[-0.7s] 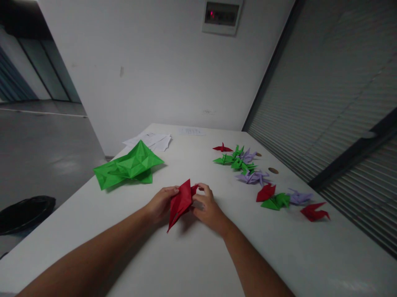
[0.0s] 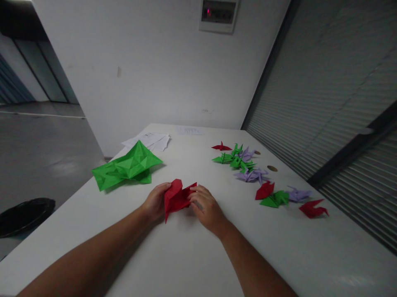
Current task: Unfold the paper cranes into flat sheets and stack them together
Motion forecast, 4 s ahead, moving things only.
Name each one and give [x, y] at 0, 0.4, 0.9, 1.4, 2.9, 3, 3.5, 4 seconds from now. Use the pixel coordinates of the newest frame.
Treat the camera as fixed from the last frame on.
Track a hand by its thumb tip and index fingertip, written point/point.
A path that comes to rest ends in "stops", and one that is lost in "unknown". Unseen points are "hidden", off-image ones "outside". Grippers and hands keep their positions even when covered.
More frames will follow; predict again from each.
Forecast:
red origami paper: [177, 198] [180, 206] [188, 208] [193, 205] [198, 203] [198, 206] [197, 210] [189, 205]
left hand: [173, 185]/[175, 189] [179, 192]/[180, 198] [176, 194]/[176, 203] [187, 212]/[185, 198] [181, 215]/[188, 184] [179, 219]/[188, 186] [167, 230]/[190, 195] [164, 208]/[177, 185]
right hand: [192, 204]/[188, 206] [191, 199]/[191, 197] [193, 198]/[194, 191] [197, 192]/[201, 186] [202, 189]/[208, 187] stops

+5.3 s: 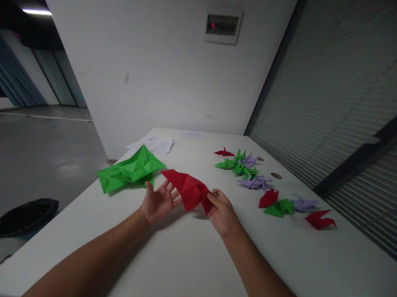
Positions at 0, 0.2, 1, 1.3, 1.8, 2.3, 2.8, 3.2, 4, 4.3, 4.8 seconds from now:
red origami paper: [190, 191] [188, 194] [187, 192] [188, 200] [190, 202] [191, 209] [195, 200] [195, 200] [140, 172] stops
left hand: [151, 181]/[175, 175] [186, 208]/[189, 189] [178, 194]/[177, 181] [180, 195]/[172, 184] [180, 210]/[191, 207] [180, 211]/[182, 196] [179, 201]/[181, 191] [183, 201]/[186, 188] [130, 172]/[133, 167] [178, 214]/[178, 198] [182, 210]/[175, 194]
right hand: [207, 194]/[215, 194] [204, 196]/[212, 198] [205, 200]/[212, 196] [203, 206]/[209, 199] [198, 210]/[195, 193] [201, 216]/[206, 196] [203, 207]/[210, 193] [204, 206]/[211, 193] [203, 208]/[209, 194] [212, 211]/[219, 195] [208, 210]/[217, 196]

